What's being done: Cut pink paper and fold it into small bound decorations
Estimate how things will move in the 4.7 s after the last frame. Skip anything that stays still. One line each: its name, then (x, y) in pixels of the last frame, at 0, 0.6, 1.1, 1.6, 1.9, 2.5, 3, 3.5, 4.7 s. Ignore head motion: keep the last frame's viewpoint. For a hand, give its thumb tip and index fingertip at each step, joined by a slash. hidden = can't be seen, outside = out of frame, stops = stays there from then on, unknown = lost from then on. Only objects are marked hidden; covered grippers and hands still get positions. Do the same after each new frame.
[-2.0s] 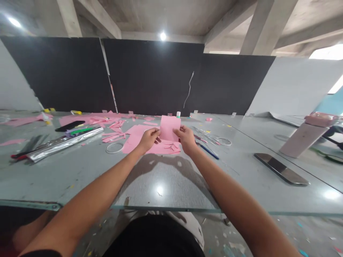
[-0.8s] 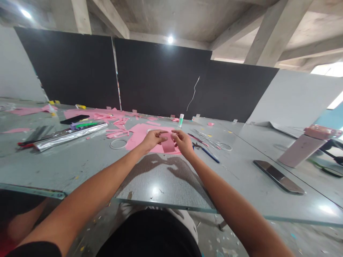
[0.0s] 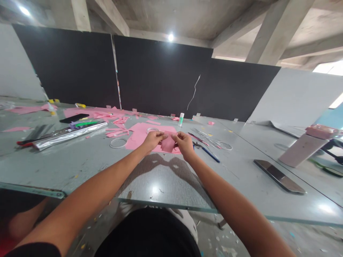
small pink paper piece: (168, 143) (171, 136) (170, 137) (170, 139) (169, 136) (170, 130) (169, 131) (169, 131) (185, 123)
left hand: (171, 136)/(168, 138) (172, 135)/(167, 139) (169, 134)/(161, 140) (170, 137)/(161, 144) (167, 132)/(164, 141) (171, 132)/(164, 138) (171, 134)/(165, 141) (170, 133)/(165, 141) (167, 134)/(165, 137)
right hand: (171, 134)/(174, 139) (175, 132)/(178, 137) (174, 133)/(174, 136) (170, 134)/(173, 139) (168, 136)/(172, 141) (172, 132)/(173, 136) (170, 134)/(171, 138) (169, 134)/(171, 139) (184, 127)/(184, 130)

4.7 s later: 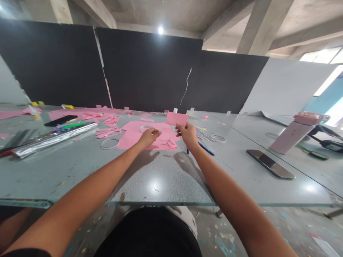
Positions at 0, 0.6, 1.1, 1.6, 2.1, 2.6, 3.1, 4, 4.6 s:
small pink paper piece: (177, 119) (181, 124) (167, 133) (160, 137) (156, 140) (157, 140) (156, 140) (156, 143) (166, 137)
pink paper-wrapped stick decoration: (167, 144) (168, 142) (159, 137) (155, 133) (153, 136) (155, 135) (155, 136) (156, 138) (152, 149)
left hand: (160, 132)/(159, 135) (169, 137)/(166, 136) (159, 128)/(159, 132) (155, 125)/(155, 128) (154, 125)/(154, 128) (156, 126)/(155, 130) (158, 128)/(157, 132) (160, 131)/(157, 135) (156, 139)/(151, 138)
right hand: (177, 123)/(177, 127) (182, 126)/(185, 125) (170, 135)/(170, 133) (163, 138)/(163, 136) (159, 141)/(160, 139) (161, 139)/(159, 136) (159, 140)/(161, 136) (160, 139)/(156, 137) (170, 133)/(171, 127)

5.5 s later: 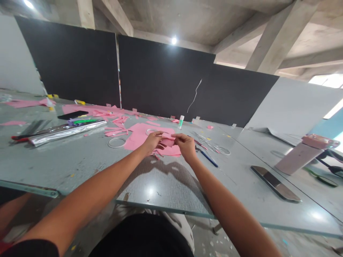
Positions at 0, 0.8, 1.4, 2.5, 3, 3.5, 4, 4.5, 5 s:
small pink paper piece: (168, 139) (171, 139) (169, 136) (170, 142) (170, 146) (171, 150) (171, 148) (169, 143) (169, 141)
left hand: (168, 136)/(167, 136) (169, 139)/(170, 135) (170, 136)/(162, 134) (172, 138)/(172, 135) (172, 143)/(168, 141) (172, 145)/(166, 143) (172, 145)/(165, 140) (170, 137)/(167, 136) (171, 138)/(169, 138)
right hand: (174, 139)/(171, 138) (175, 139)/(174, 137) (172, 135)/(171, 139) (171, 136)/(173, 143) (170, 139)/(175, 147) (170, 140)/(177, 148) (171, 138)/(176, 148) (169, 142)/(172, 146) (170, 141)/(171, 143)

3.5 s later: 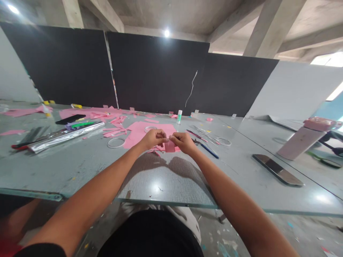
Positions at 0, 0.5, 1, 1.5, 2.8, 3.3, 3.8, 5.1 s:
small pink paper piece: (170, 146) (170, 144) (167, 139) (167, 137) (167, 142) (170, 140) (170, 140) (168, 137)
left hand: (170, 141)/(164, 139) (170, 140)/(164, 136) (168, 133)/(165, 132) (169, 134)/(167, 134) (169, 139)/(167, 133) (170, 136)/(165, 138) (171, 136)/(166, 138) (172, 140)/(168, 146)
right hand: (169, 136)/(176, 144) (168, 134)/(175, 143) (167, 138)/(171, 142) (168, 137)/(170, 139) (169, 136)/(168, 139) (172, 134)/(171, 137) stops

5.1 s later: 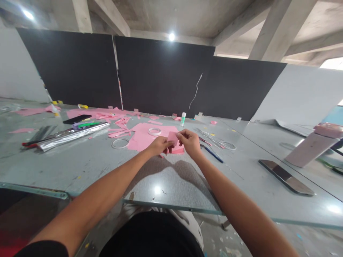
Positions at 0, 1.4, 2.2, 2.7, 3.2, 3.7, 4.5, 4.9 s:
pink paper-wrapped stick decoration: (160, 154) (162, 147) (166, 139) (165, 139) (165, 139) (166, 140) stops
left hand: (176, 142)/(172, 147) (167, 141)/(164, 143) (169, 131)/(167, 134) (169, 131)/(167, 134) (169, 132)/(166, 136) (172, 132)/(168, 136) (173, 135)/(170, 135) (173, 138)/(170, 139)
right hand: (176, 134)/(178, 138) (179, 136)/(179, 137) (170, 140)/(174, 138) (171, 140)/(170, 138) (173, 141)/(173, 141) (172, 138)/(170, 137) (169, 138)/(169, 140) (171, 138)/(171, 140)

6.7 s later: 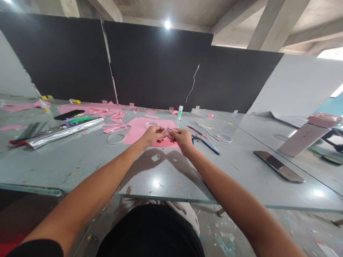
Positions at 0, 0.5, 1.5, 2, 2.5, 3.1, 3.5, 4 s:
left hand: (171, 134)/(167, 135) (171, 132)/(165, 134) (168, 131)/(164, 133) (168, 131)/(166, 132) (168, 129)/(163, 133) (169, 131)/(164, 134) (168, 131)/(165, 133) (163, 124)/(160, 130)
right hand: (168, 130)/(170, 136) (166, 131)/(167, 133) (164, 132)/(166, 135) (166, 131)/(167, 133) (165, 133)/(167, 136) (165, 131)/(167, 138) (166, 133)/(166, 135) (167, 143)/(166, 143)

